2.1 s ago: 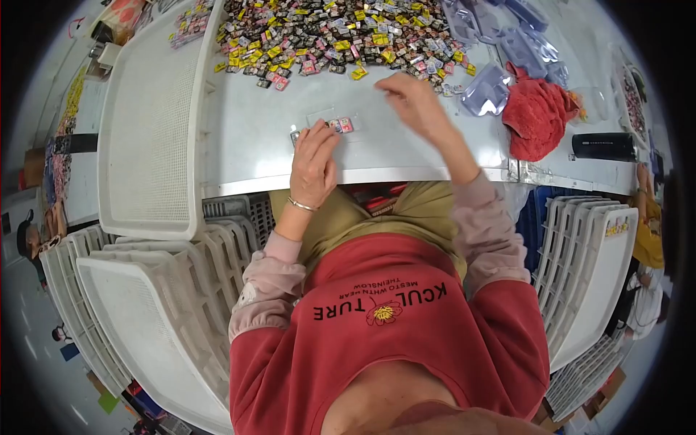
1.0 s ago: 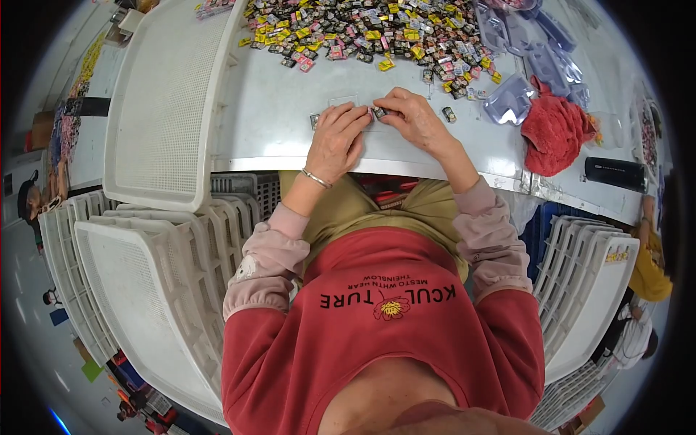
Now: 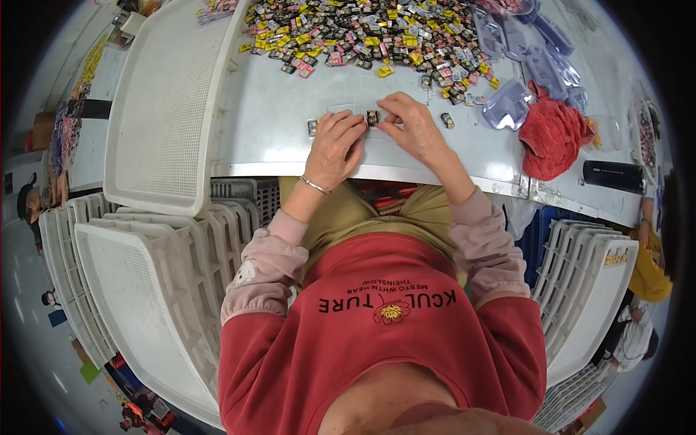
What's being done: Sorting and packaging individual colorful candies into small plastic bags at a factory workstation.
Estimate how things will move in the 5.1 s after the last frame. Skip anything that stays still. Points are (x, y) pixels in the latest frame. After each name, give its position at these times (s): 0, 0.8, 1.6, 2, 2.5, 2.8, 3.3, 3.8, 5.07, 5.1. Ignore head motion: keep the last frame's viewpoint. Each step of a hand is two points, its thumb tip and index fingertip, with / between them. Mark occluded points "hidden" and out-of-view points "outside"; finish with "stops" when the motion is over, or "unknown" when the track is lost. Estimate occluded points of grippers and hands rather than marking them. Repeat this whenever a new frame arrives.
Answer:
yellow wrapped candy: hidden hidden hidden (431, 40) (348, 96) (344, 97) (337, 105) (329, 112) stops
left hand: (357, 143)/(365, 126) (358, 143)/(366, 125) (336, 142)/(326, 114) (292, 137)/(287, 109) (319, 138)/(327, 123) (319, 144)/(329, 128) (322, 145)/(330, 130) (337, 142)/(332, 118) (345, 141)/(336, 113) (344, 141)/(336, 114)
right hand: (382, 123)/(378, 110) (393, 133)/(376, 113) (422, 55)/(418, 37) (425, 46)/(419, 31) (354, 94)/(340, 85) (349, 92)/(341, 90) (342, 110)/(335, 106) (443, 38)/(435, 22) (364, 121)/(346, 112) (364, 122)/(346, 112)

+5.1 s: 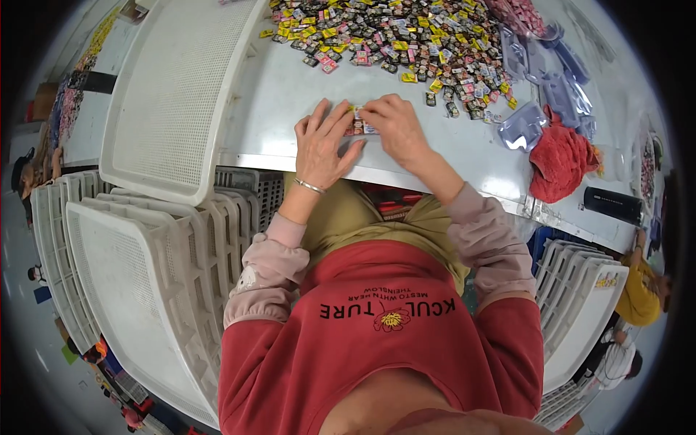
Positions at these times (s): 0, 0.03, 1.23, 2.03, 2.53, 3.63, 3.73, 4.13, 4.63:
pink wrapped candy: hidden hidden hidden hidden (398, 96) (364, 111) stops
left hand: (359, 142)/(353, 114) (358, 143)/(353, 114) (331, 129)/(324, 103) (311, 124)/(298, 98) (321, 129)/(312, 99) (357, 142)/(341, 103) (356, 143)/(341, 104) (358, 142)/(342, 105) (356, 143)/(348, 112)
right hand: (380, 125)/(363, 114) (379, 126)/(363, 113) (463, 61)/(465, 50) (409, 78)/(404, 72) (397, 106)/(391, 86) (373, 129)/(366, 105) (370, 136)/(365, 108) (373, 134)/(371, 102) (375, 132)/(369, 107)

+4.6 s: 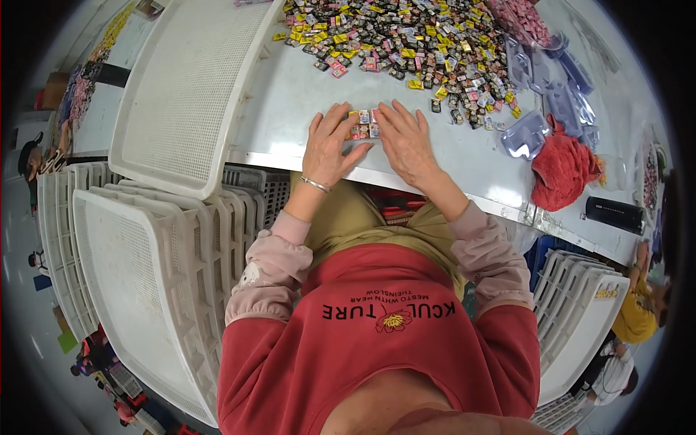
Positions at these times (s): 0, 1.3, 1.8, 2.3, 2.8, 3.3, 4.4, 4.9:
clear blister tray with assorted candies: (363, 126) (363, 126) (364, 127) (364, 127) (364, 127) (363, 126) (364, 125) (375, 117)
lavender wrapped candy: (364, 116) (364, 116) (364, 116) (364, 116) (364, 116) (364, 116) (364, 116) (381, 108)
pink wrapped candy: (374, 116) (373, 113) (373, 114) (373, 117) (373, 117) (371, 113) (373, 113) (390, 111)
right hand: (383, 136)/(378, 111) (386, 123)/(384, 110) (377, 119)/(381, 113) (379, 119)/(371, 111) (379, 123)/(375, 114) (381, 126)/(377, 120) (385, 143)/(382, 93) (384, 134)/(398, 95)

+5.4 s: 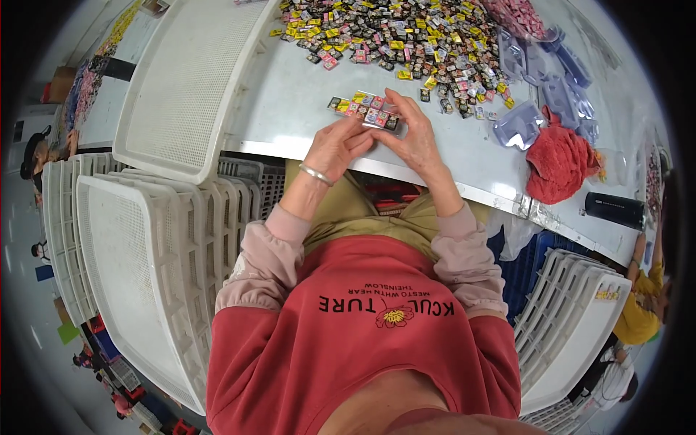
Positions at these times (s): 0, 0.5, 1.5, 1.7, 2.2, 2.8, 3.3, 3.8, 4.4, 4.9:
clear blister tray with assorted candies: (365, 111) (367, 112) (375, 117) (379, 115) (342, 78) (242, 21) (257, 16) (251, 15) (242, 14) (242, 14)
black wrapped candy: (391, 123) (394, 124) hidden hidden (378, 89) (260, 17) hidden hidden hidden hidden
yellow wrapped candy: (359, 97) (363, 99) (372, 104) (380, 105) (332, 66) (231, 19) hidden hidden hidden hidden
lavender wrapped candy: (369, 100) hidden hidden hidden (342, 66) hidden hidden hidden hidden hidden
pink wrapped candy: (377, 103) (378, 103) hidden hidden (356, 67) (245, 14) hidden hidden hidden hidden
stack of clear bluish blister trays: (519, 126) (519, 126) (519, 126) (519, 126) (519, 126) (519, 126) (519, 126) (519, 126) (527, 116) (532, 113)
left hand: (351, 118)/(360, 116) (376, 131)/(377, 86) (339, 111)/(336, 107) (346, 111)/(337, 93) (314, 72)/(333, 66) (228, 20)/(231, 22) (255, 19)/(246, 17) (244, 22)/(239, 9) (441, 132)/(446, 126) (525, 117)/(523, 94)
right hand: (375, 134)/(385, 92) (404, 127)/(414, 93) (377, 130)/(373, 88) (380, 123)/(381, 82) (382, 86)/(394, 44) (392, 127)/(391, 111) (398, 128)/(399, 114) (491, 120)/(503, 107) (492, 115)/(508, 124) (529, 133)/(529, 134)

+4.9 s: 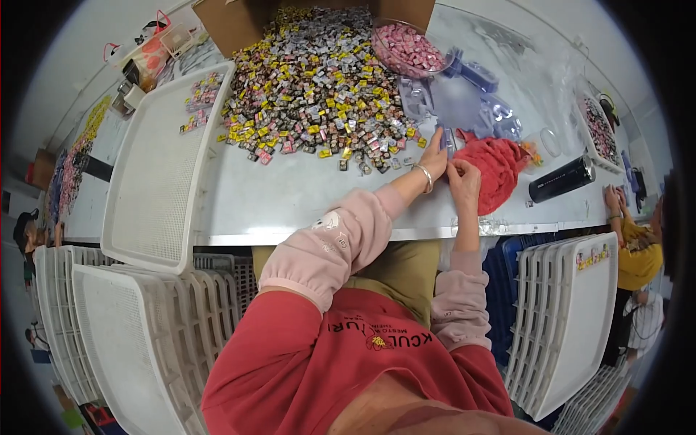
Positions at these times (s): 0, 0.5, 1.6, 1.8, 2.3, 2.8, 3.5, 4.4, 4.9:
stack of clear bluish blister trays: (447, 142) (452, 140) (437, 148) (430, 152) stops
clear blister tray: hidden hidden (464, 165) (346, 195) (283, 192) (283, 192) (283, 192) (299, 192) (300, 189)
handful of pink wrapped candies: hidden hidden hidden hidden (404, 54) (412, 56) (314, 105) (313, 118) (313, 118)
left hand: (444, 149)/(438, 128) (445, 151)/(445, 129) (429, 142)/(425, 130) (317, 161)/(328, 160) (255, 197)/(252, 187) (255, 201)/(255, 193) (260, 191)/(259, 181) (292, 213)/(284, 194) (289, 215)/(290, 202)
right hand: (450, 161)/(452, 162) (448, 162)/(444, 163) (476, 159)/(473, 164) (361, 199)/(359, 194) (402, 56)/(415, 35) (403, 58)/(410, 46) (311, 113)/(312, 94) (339, 151)/(330, 145) (339, 203)/(335, 191)

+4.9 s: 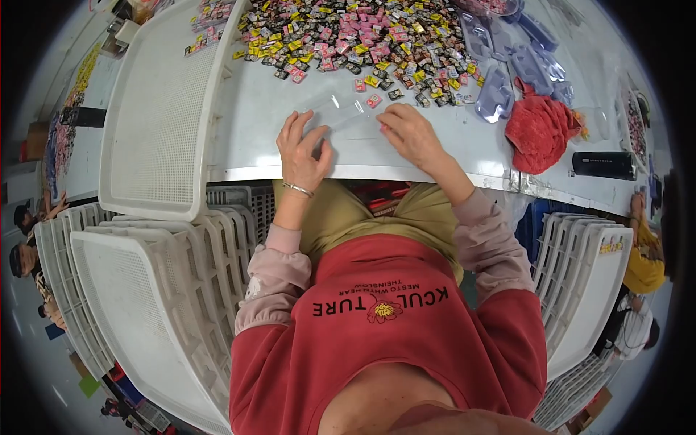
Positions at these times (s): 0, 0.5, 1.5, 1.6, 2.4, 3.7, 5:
black wrapped candy: hidden hidden hidden hidden hidden (207, 40) (226, 35)
yellow wrapped candy: hidden hidden hidden hidden hidden (183, 45) (201, 37)
clear blister tray: (341, 113) (344, 120) (327, 130) (327, 130) (336, 134) (326, 132) (344, 124)
pink wrapped candy: (383, 127) (372, 102) (320, 135) (320, 135) (321, 137) hidden (351, 135)
left hand: (322, 143)/(326, 128) (310, 140)/(308, 123) (293, 147)/(300, 126) (293, 148)/(299, 127) (306, 156)/(314, 141) (310, 145)/(309, 132) (214, 48)/(214, 44)
right hand: (384, 132)/(381, 118) (359, 86)/(354, 72) (361, 128)/(342, 117) (364, 129)/(345, 120) (332, 135)/(324, 126) (344, 119)/(341, 111) (354, 136)/(352, 132)

